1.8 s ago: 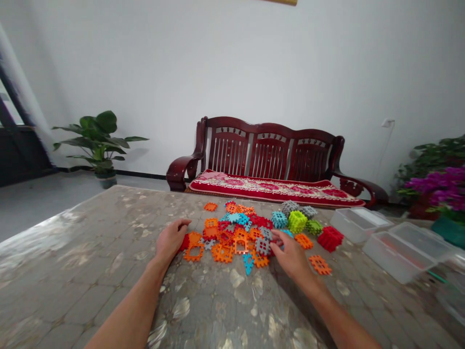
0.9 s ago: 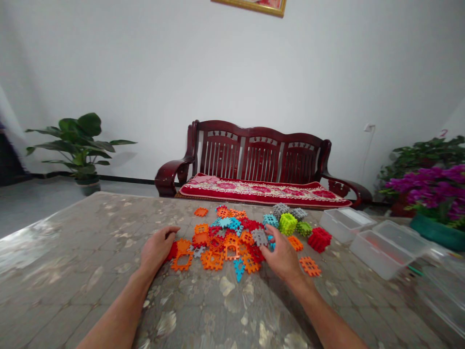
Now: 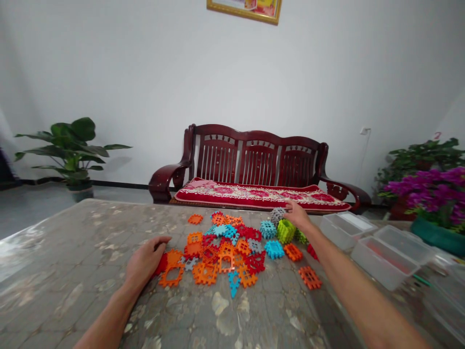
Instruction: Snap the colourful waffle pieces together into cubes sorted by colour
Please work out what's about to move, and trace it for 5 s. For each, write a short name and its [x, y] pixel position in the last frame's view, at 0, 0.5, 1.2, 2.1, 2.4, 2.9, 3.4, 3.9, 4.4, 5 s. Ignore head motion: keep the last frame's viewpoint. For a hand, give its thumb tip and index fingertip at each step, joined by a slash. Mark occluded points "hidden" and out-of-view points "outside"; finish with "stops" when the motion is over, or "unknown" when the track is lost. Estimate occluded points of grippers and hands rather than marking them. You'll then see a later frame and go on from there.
grey waffle piece: [255, 245] [256, 243] [254, 259] [253, 262] [256, 256] [300, 216] [298, 217] [296, 216] hidden hidden
right hand: [283, 213]/[284, 200] [255, 249]/[250, 236] [260, 249]/[249, 241] [256, 268]/[251, 260] [260, 269]/[254, 248] [301, 219]/[304, 206] [295, 223]/[302, 207] [296, 223]/[300, 212] [271, 216]/[281, 198] [277, 218]/[283, 202]

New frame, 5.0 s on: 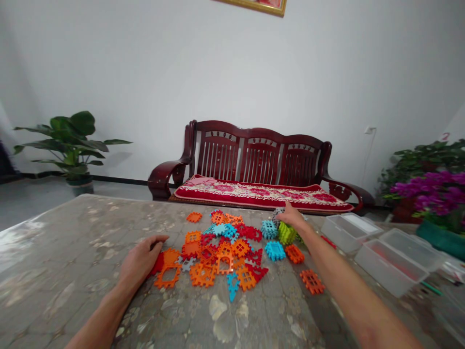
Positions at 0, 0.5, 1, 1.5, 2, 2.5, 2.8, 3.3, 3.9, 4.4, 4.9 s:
pale blue solid waffle square: [229, 231] [229, 231] [229, 231] [229, 231] [229, 231] [225, 229] [223, 229] [231, 245] [228, 252] [225, 254] [222, 259]
red solid waffle square: [158, 264] [158, 264] [158, 264] [158, 264] [161, 266] [166, 268] stops
left hand: [159, 243]/[166, 239] [160, 242]/[166, 239] [160, 242]/[166, 239] [160, 243]/[167, 239] [166, 242]/[174, 238] [179, 238]/[186, 230] [177, 237]/[186, 228] [176, 235]/[181, 228] [174, 240]/[180, 235] stops
right hand: [278, 218]/[285, 201] [293, 211]/[298, 203] [296, 223]/[300, 215] [297, 215]/[297, 204] [233, 264]/[230, 250] [229, 234]/[223, 221] [222, 236]/[215, 230] [235, 252]/[230, 238] [236, 264]/[231, 252] [229, 265]/[226, 243] [228, 270]/[223, 251]

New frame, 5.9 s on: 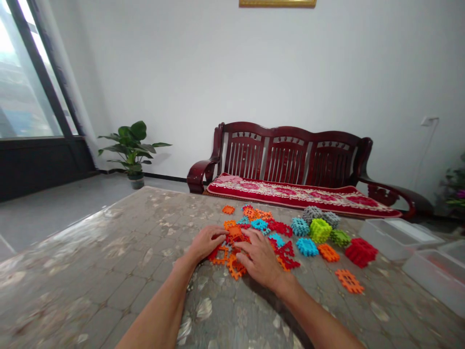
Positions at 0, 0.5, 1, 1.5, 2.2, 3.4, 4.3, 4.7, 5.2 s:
grey waffle piece: hidden [229, 243] [229, 242] [231, 242] [239, 233] [277, 242] [327, 215] [334, 216] [331, 214]
right hand: [238, 254]/[232, 247] [235, 247]/[234, 243] [232, 245]/[235, 239] [233, 248]/[234, 239] [240, 233]/[238, 233] [281, 252]/[279, 234] [325, 223]/[325, 212] [333, 221]/[337, 213] [330, 219]/[336, 209]

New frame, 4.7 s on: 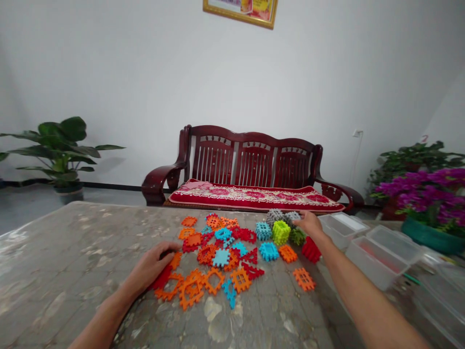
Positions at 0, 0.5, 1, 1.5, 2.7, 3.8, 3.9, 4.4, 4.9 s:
pale blue solid waffle square: [222, 258] [222, 258] [222, 258] [222, 258] [222, 258] [225, 258] [224, 258] [225, 257] [251, 276]
red solid waffle square: [161, 277] [162, 276] [161, 279] [155, 284] hidden hidden hidden hidden [183, 287]
orange waffle square with window: [192, 290] [192, 290] [192, 290] [192, 290] [222, 283] hidden hidden hidden hidden
left hand: [175, 254]/[181, 250] [174, 254]/[180, 250] [175, 252]/[181, 248] [171, 242]/[178, 242] [218, 271]/[224, 268] [218, 268]/[226, 256] [220, 269]/[227, 254] [217, 260]/[228, 253] [245, 277]/[257, 269]
right hand: [293, 222]/[296, 213] [291, 219]/[296, 210] [262, 265]/[257, 251] [247, 288]/[245, 267] [257, 278]/[252, 264] [262, 280]/[253, 271] [262, 279]/[253, 271] [262, 280]/[253, 272] [255, 280]/[252, 264]

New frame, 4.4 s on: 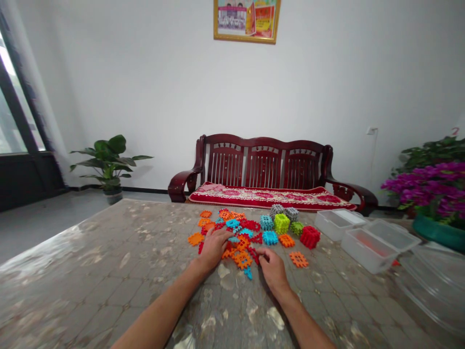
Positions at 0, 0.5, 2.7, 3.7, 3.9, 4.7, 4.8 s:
pale blue solid waffle square: [233, 239] [252, 253] stops
bright blue waffle square: [232, 223] [232, 223] [232, 223] [220, 235] stops
left hand: [226, 241]/[235, 237] [248, 253]/[257, 248] [228, 219]/[226, 220] [245, 223]/[243, 225] [256, 233]/[257, 226] [214, 229]/[215, 222] unknown

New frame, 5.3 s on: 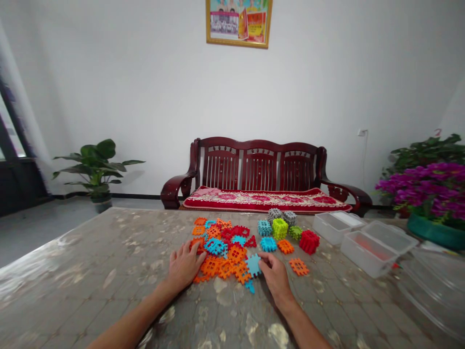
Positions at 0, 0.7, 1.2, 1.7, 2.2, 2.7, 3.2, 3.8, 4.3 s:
blue waffle triangle: [250, 286] [251, 286] [251, 269] hidden hidden hidden hidden hidden hidden
orange lattice waffle square: [242, 272] [246, 273] [243, 262] stops
left hand: [204, 254]/[200, 245] [242, 311]/[252, 289] [238, 274]/[245, 258] [175, 246]/[175, 241] [178, 249]/[180, 244] stops
right hand: [260, 261]/[257, 255] [267, 256]/[265, 252] [265, 257]/[263, 253] [261, 259]/[258, 255] [262, 263]/[261, 252] [257, 271]/[256, 253] [258, 269]/[259, 252] [259, 269]/[259, 252] [262, 269]/[261, 252]

